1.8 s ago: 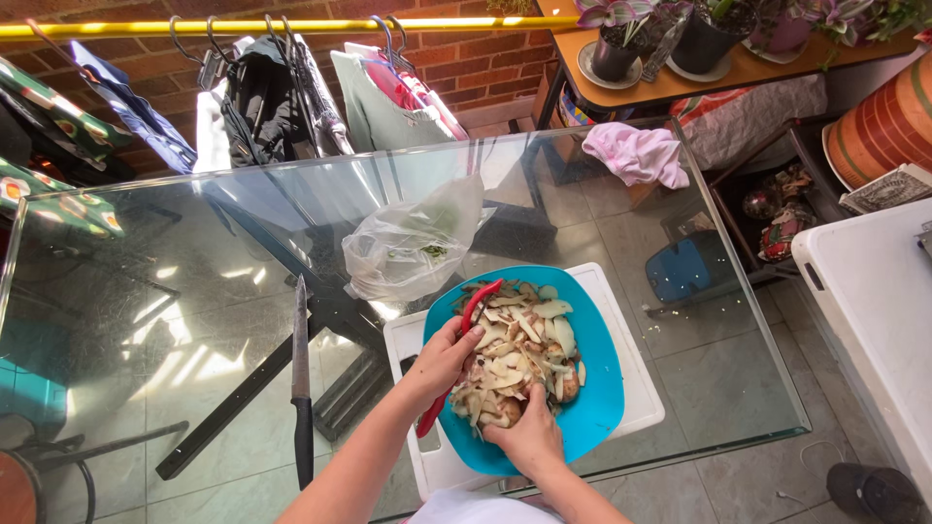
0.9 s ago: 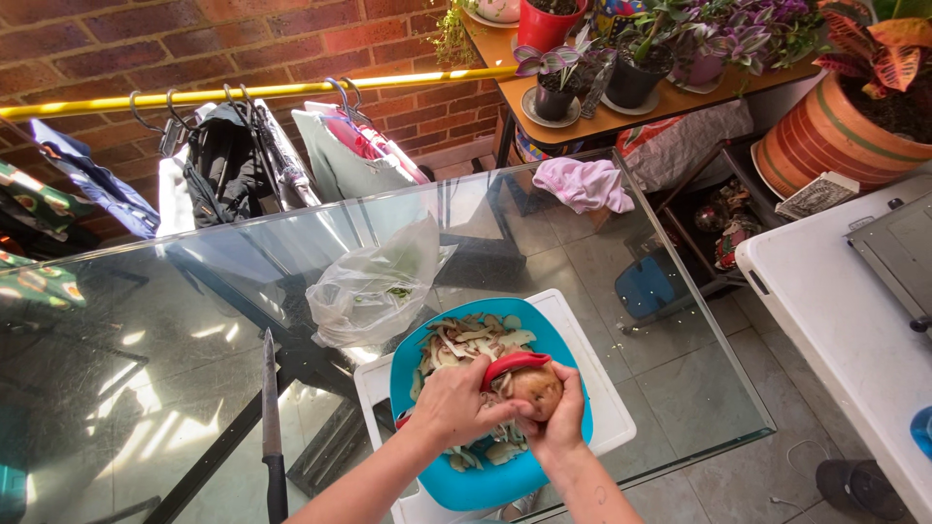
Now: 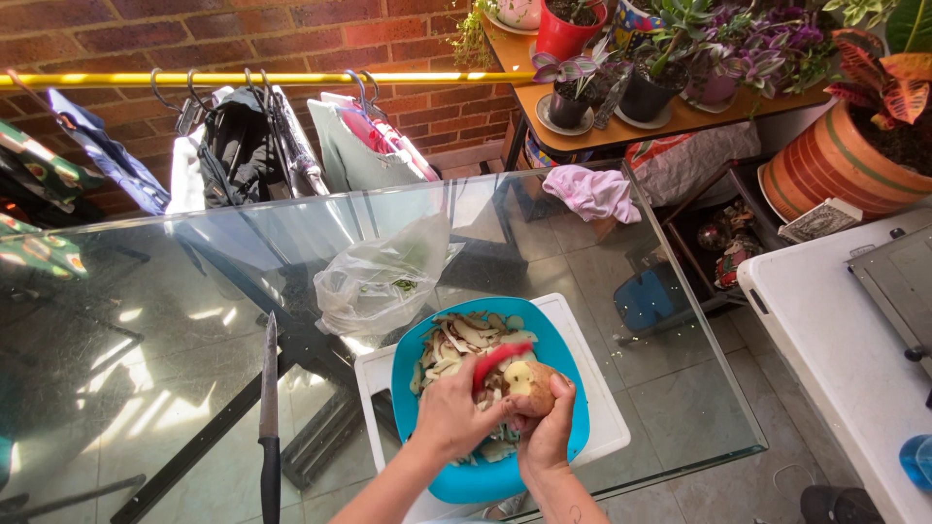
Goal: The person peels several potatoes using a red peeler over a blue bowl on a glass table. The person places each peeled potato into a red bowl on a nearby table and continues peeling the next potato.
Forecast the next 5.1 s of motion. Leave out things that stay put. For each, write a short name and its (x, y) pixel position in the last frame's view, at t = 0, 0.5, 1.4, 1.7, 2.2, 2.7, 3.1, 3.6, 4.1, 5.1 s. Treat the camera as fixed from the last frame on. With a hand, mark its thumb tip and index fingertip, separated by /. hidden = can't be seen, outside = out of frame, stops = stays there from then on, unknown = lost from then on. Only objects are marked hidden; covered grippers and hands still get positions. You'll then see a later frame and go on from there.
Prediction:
red peeler: (492, 361) (487, 380) (467, 358) (449, 348) (516, 399) (504, 377) (498, 365) (494, 361) (486, 353) (488, 360)
left hand: (513, 401)/(494, 358) (520, 409)/(495, 382) (518, 404)/(484, 356) (497, 388)/(463, 352) (533, 432)/(493, 408) (533, 428)/(490, 388) (531, 424)/(486, 387) (525, 418)/(480, 387) (526, 415)/(478, 371) (528, 405)/(487, 363)
right hand: (561, 374)/(540, 374) (560, 376)/(531, 365) (566, 371)/(530, 349) (568, 380)/(525, 347) (552, 373)/(531, 362) (559, 370)/(534, 356) (556, 360)/(523, 355) (557, 365)/(522, 357) (550, 362)/(518, 354) (549, 357)/(522, 358)

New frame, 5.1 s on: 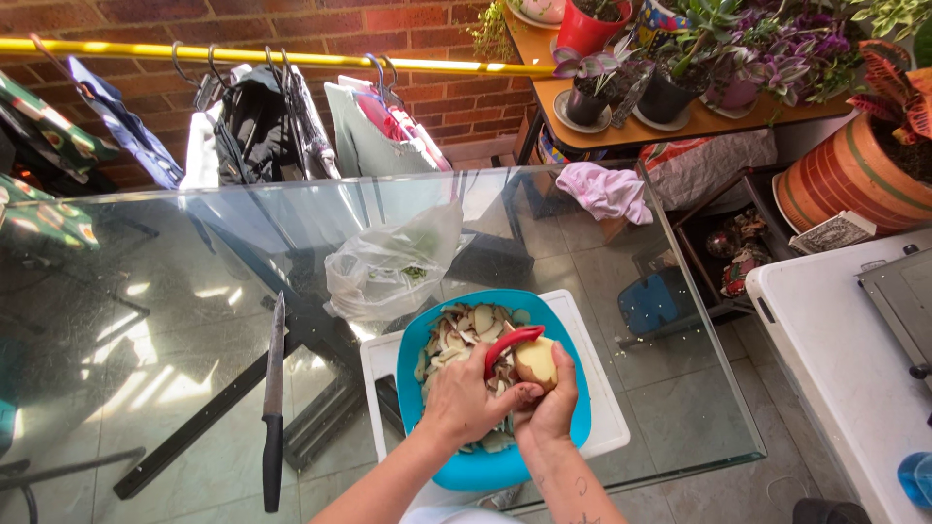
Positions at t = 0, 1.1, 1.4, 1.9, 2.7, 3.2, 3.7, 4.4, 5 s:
red peeler: (501, 345) (525, 372) (494, 332) (519, 357) (528, 367) (513, 348) (513, 352) (527, 361) (525, 338)
potato: (534, 364) (539, 358) (537, 363) (545, 377) (540, 363) (542, 366) (539, 365) (559, 367) (547, 375)
left hand: (538, 392)/(499, 349) (548, 386)/(516, 377) (527, 375)/(485, 345) (543, 394)/(503, 367) (552, 383)/(525, 366) (541, 375)/(529, 341) (533, 367)/(522, 352) (553, 394)/(513, 373) (555, 416)/(514, 358)
right hand: (560, 348)/(533, 347) (568, 355)/(544, 354) (540, 368)/(528, 364) (571, 352)/(550, 367) (564, 370)/(533, 356) (571, 365)/(533, 358) (565, 366)/(529, 356) (582, 355)/(558, 357) (575, 366)/(538, 370)

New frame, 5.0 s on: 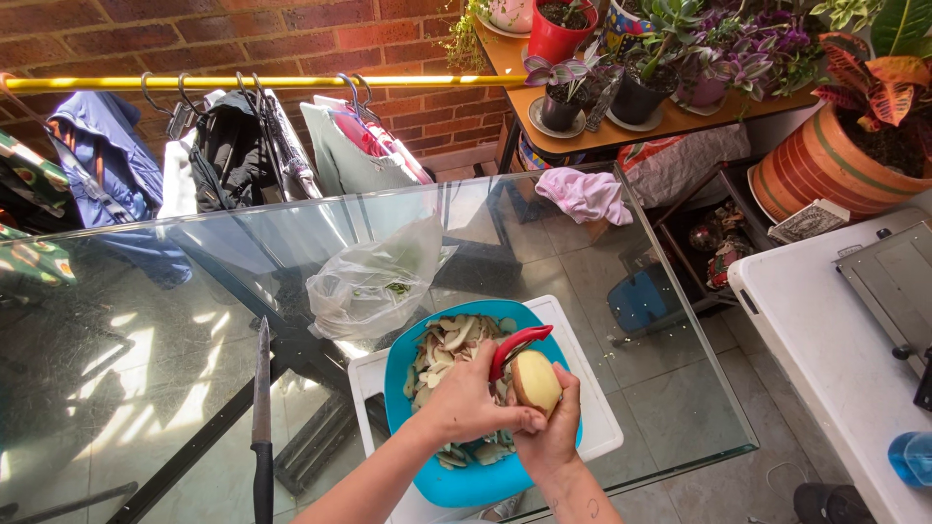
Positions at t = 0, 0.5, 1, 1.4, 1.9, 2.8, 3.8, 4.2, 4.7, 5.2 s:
red peeler: (508, 346) (495, 340) (523, 386) (485, 335) (511, 393) (510, 379) (507, 363) (501, 354) (470, 349) (474, 348)
left hand: (543, 424)/(499, 367) (532, 388)/(493, 358) (547, 400)/(514, 387) (514, 378)/(486, 347) (532, 411)/(502, 380) (538, 398)/(498, 377) (539, 425)/(494, 380) (540, 415)/(491, 376) (493, 370)/(472, 364) (502, 374)/(489, 373)
right hand: (561, 370)/(525, 377) (565, 359)/(526, 377) (564, 360)/(530, 353) (550, 368)/(512, 348) (549, 363)/(520, 368) (560, 373)/(524, 365) (558, 380)/(524, 373) (555, 375)/(521, 370) (556, 376)/(512, 370) (567, 378)/(506, 387)

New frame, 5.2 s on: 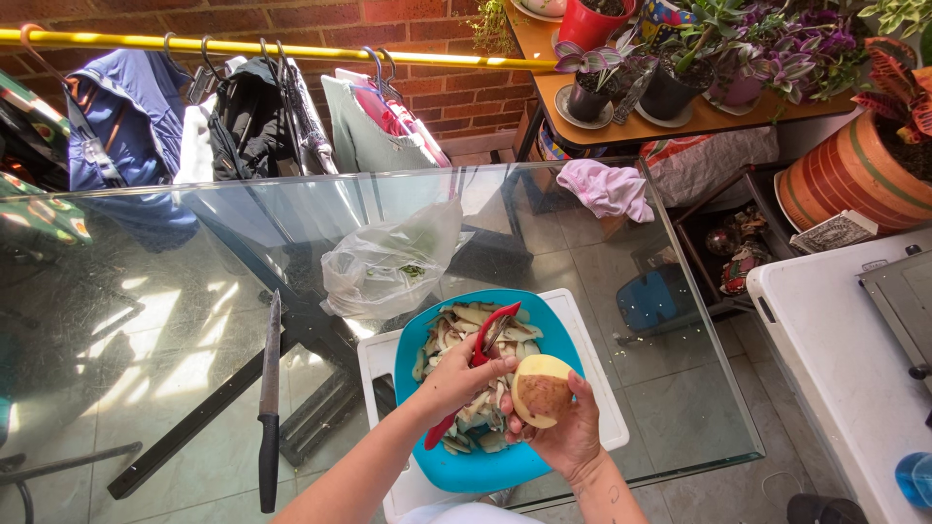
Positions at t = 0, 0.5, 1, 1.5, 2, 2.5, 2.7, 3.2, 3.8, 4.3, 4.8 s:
red peeler: (484, 333) (484, 337) (517, 341) (539, 380) (529, 334) (510, 332) (521, 353) (498, 337) (485, 334) (531, 389) (526, 365)
potato: (542, 390) (554, 376) (549, 373) (567, 361) (535, 375) (539, 375) (539, 375) (540, 379) (544, 377) (548, 370) (554, 364)
left hand: (511, 362)/(497, 359) (497, 366)/(485, 351) (560, 422)/(510, 351) (564, 396)/(539, 384) (548, 420)/(508, 347) (541, 404)/(500, 346) (550, 409)/(515, 365) (527, 383)/(491, 341) (490, 379)/(476, 341) (556, 408)/(524, 386) (557, 390)/(524, 375)
right hand: (578, 371)/(515, 375) (579, 363)/(540, 349) (601, 350)/(533, 348) (605, 356)/(562, 341) (566, 361)/(532, 351) (569, 347)/(521, 358) (568, 352)/(533, 347) (561, 364)/(531, 346) (567, 357)/(523, 358) (576, 359)/(538, 355) (588, 349)/(550, 344)

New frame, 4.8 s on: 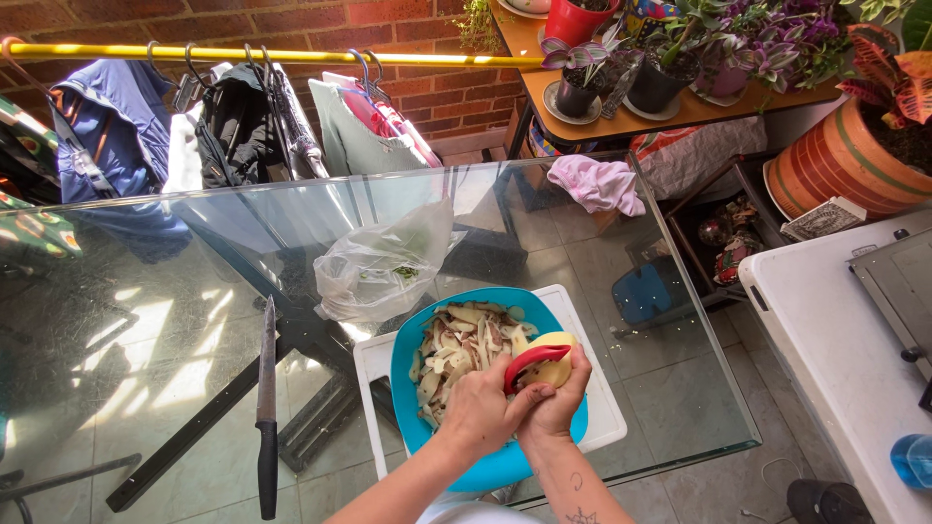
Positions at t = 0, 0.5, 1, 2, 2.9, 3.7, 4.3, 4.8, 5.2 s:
red peeler: (521, 362) (516, 373) (496, 335) (509, 364) (461, 318) (491, 361) (601, 493) outside outside
potato: (550, 361) (545, 364) (534, 361) (542, 355) (545, 356) (562, 383) outside outside outside
left hand: (552, 387)/(520, 373) (531, 397)/(523, 380) (536, 388)/(495, 344) (533, 384)/(504, 373) (487, 336)/(462, 331) (516, 405)/(504, 355) outside outside outside
right hand: (584, 345)/(546, 341) (581, 341)/(523, 333) (554, 343)/(533, 333) (564, 348)/(555, 334) (580, 345)/(521, 346) (597, 377)/(536, 366) outside outside outside

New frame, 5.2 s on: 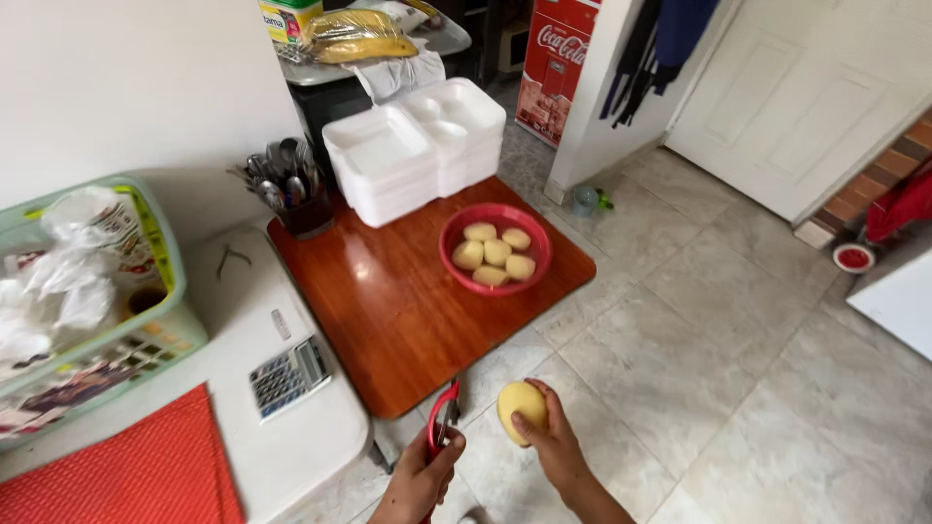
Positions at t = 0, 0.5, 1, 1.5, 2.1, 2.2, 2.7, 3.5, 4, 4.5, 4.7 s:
red peeler: (440, 421) (390, 370) (370, 420) outside outside hidden hidden hidden hidden hidden hidden
potato: (521, 412) (505, 263) (481, 265) hidden hidden hidden hidden hidden hidden hidden hidden
left hand: (462, 448)/(459, 449) (418, 372)/(414, 373) (394, 416)/(388, 419) outside outside unknown
right hand: (517, 418)/(528, 388) (502, 273)/(499, 246) (485, 272)/(479, 248) outside outside unknown

